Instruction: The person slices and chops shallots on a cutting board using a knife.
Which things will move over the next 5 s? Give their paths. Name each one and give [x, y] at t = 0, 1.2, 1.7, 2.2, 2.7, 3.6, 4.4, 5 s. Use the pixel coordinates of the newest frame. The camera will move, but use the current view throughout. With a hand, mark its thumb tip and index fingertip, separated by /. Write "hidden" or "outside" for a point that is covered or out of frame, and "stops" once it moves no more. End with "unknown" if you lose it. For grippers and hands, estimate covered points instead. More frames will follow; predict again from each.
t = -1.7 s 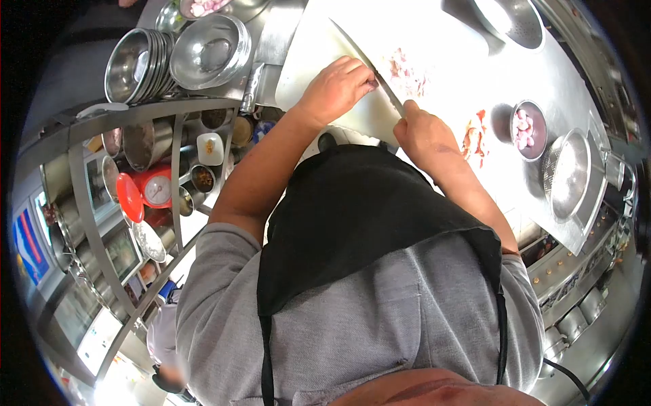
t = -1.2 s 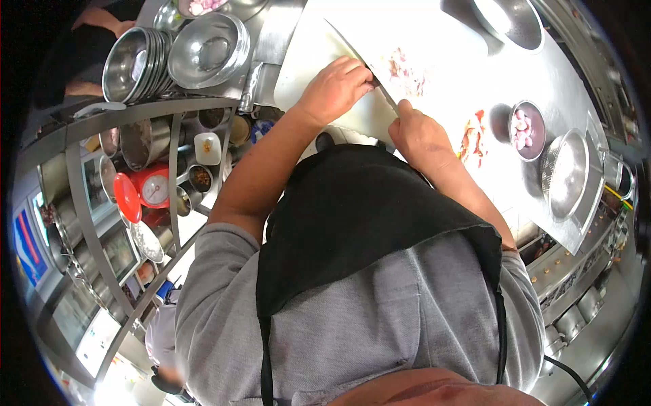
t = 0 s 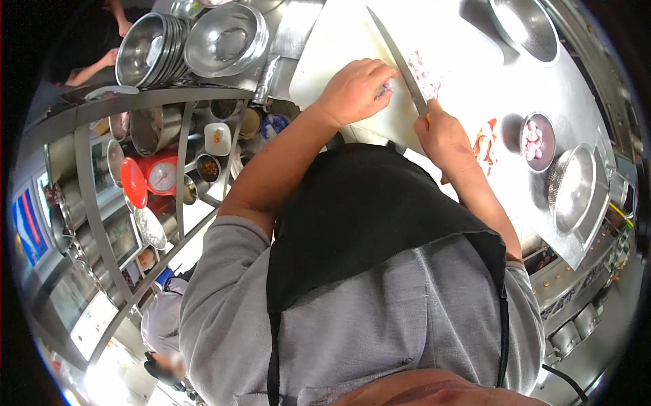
chef's knife with yellow handle: [409, 79] [399, 100] [399, 98] [401, 104] [397, 97] [394, 92] [394, 98] [399, 102]
left hand: [390, 88]/[394, 73] [381, 92]/[384, 88] stops
right hand: [422, 117]/[428, 118] [421, 136]/[429, 132] [419, 134]/[426, 130] [421, 139]/[428, 135] [416, 132]/[422, 129] [411, 127]/[419, 123] [410, 131]/[419, 130] [416, 137]/[424, 135]

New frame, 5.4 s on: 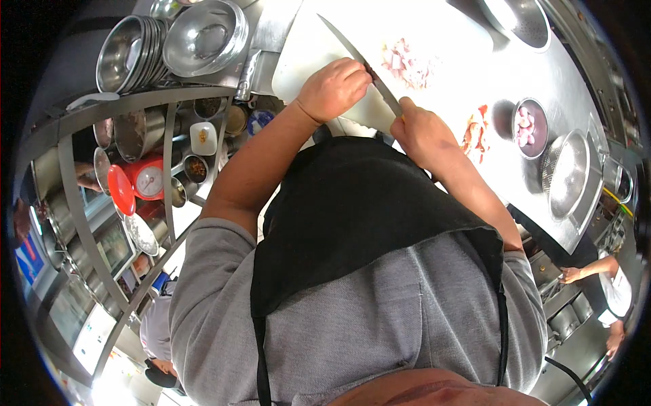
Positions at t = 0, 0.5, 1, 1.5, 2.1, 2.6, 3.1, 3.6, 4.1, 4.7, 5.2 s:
chef's knife with yellow handle: [380, 85] [413, 63] [414, 89] [409, 94] [499, 160] [458, 125] [387, 98] [406, 97] [401, 102] [403, 107] [404, 88]
peeled purple shallot: hidden hidden hidden hidden [537, 128] [559, 99] [319, 50] [359, 65] [349, 63] [349, 66] [355, 66]
left hand: [365, 83]/[365, 79] [357, 67]/[361, 58] [382, 65]/[379, 24] [430, 55]/[439, 23] [528, 129]/[532, 120] [560, 105]/[558, 94] [326, 48]/[314, 39] [359, 68]/[353, 64] [347, 63]/[342, 57] [350, 72]/[344, 68] [358, 66]/[353, 59]
right hand: [399, 119]/[406, 116] [422, 95]/[428, 90] [444, 111]/[450, 98] [441, 115]/[446, 107] [465, 145]/[461, 139] [467, 139]/[466, 129] [412, 123]/[416, 115] [431, 138]/[439, 131] [432, 145]/[437, 134] [435, 151]/[442, 144] [426, 130]/[432, 129]

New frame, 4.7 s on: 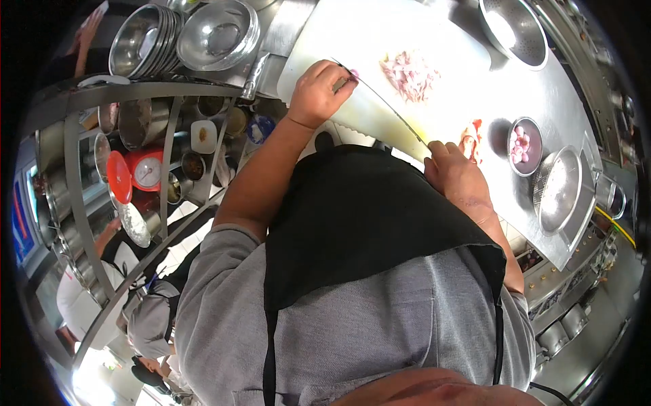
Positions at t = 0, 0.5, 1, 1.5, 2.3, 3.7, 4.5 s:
chef's knife with yellow handle: [400, 117] [402, 99] [404, 110] [395, 100] [392, 104] [384, 96] [393, 106]
peeled purple shallot: [352, 75] [357, 75] [369, 75] [369, 76] [367, 78] hidden [368, 78]
left hand: [353, 80]/[347, 76] [361, 76]/[356, 69] [370, 76]/[364, 69] [369, 80]/[364, 72] [366, 80]/[364, 73] unknown
right hand: [428, 160]/[435, 153] [421, 140]/[427, 140] [427, 153]/[433, 151] [419, 142]/[422, 140] [412, 143]/[416, 140] [404, 132]/[409, 130] [410, 145]/[417, 143]

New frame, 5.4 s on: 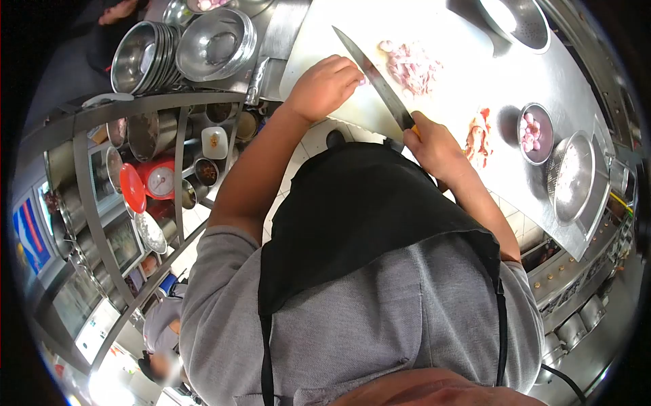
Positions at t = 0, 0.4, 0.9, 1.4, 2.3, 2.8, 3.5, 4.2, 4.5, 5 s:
chef's knife with yellow handle: [389, 96] [396, 95] [396, 95] [394, 94] [391, 92] [393, 93] [397, 99] [432, 77] [412, 80] [399, 90]
peeled shallot half: [386, 46] [386, 46] [386, 46] [386, 46] [386, 46] [386, 46] [386, 46] [387, 47] [358, 38] [370, 74]
left hand: [355, 79]/[359, 73] [366, 75]/[367, 70] [366, 74]/[366, 72] [368, 77]/[368, 73] [368, 76]/[366, 73] [366, 75]/[366, 73] [367, 75]/[364, 74] [382, 53]/[385, 42] [364, 44]/[358, 38] [364, 76]/[366, 68]
right hand: [408, 129]/[416, 128] [419, 133]/[427, 131] [418, 136]/[425, 131] [417, 132]/[424, 128] [412, 129]/[420, 127] [414, 130]/[423, 129] [419, 139]/[427, 136] [436, 111]/[441, 111] [427, 116]/[431, 117] [421, 126]/[428, 125]

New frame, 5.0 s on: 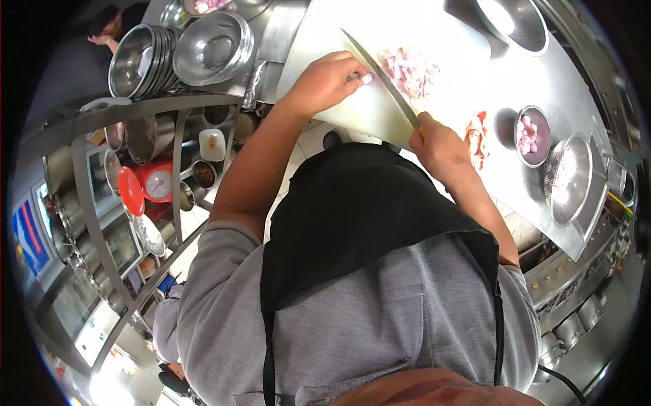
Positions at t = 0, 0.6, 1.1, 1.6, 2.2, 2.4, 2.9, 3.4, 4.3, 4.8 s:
chef's knife with yellow handle: [396, 94] [396, 95] [398, 103] [390, 93] [385, 93] [389, 97] [381, 88] [382, 94] [392, 96] [389, 101]
right hand: [417, 130]/[424, 128] [418, 136]/[423, 132] [420, 142]/[425, 139] [412, 133]/[416, 128] [408, 132]/[414, 128] [408, 134]/[414, 131] [403, 128]/[410, 125] [405, 134]/[412, 131] [411, 132]/[420, 132] [408, 138]/[416, 135]

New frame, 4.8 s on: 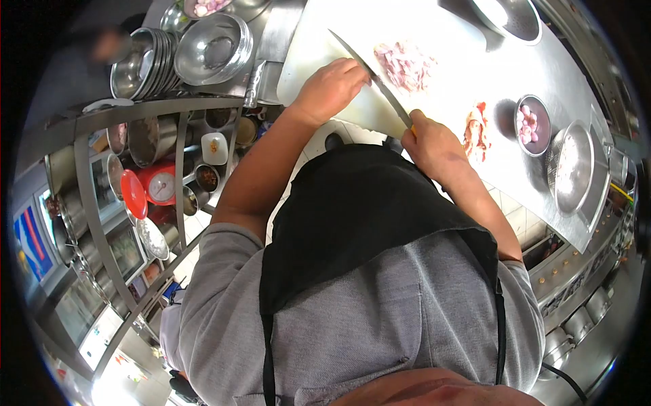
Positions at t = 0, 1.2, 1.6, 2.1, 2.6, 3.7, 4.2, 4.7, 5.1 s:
chef's knife with yellow handle: [389, 94] [391, 97] [387, 93] [386, 91] [381, 90] [380, 90] [390, 98] [373, 81] [415, 75]
left hand: [363, 82]/[365, 76] [360, 79]/[359, 77] [360, 80]/[359, 76] [361, 83]/[360, 80] [361, 82]/[361, 80] [361, 84]/[359, 82] [361, 84]/[360, 81] [362, 86]/[365, 82] [335, 57]/[335, 48]
right hand: [409, 130]/[417, 127] [416, 134]/[422, 130] [413, 129]/[421, 125] [410, 127]/[419, 123] [404, 124]/[411, 120] [406, 126]/[414, 122] [418, 134]/[424, 130] [399, 111]/[406, 106] [441, 110]/[448, 94]

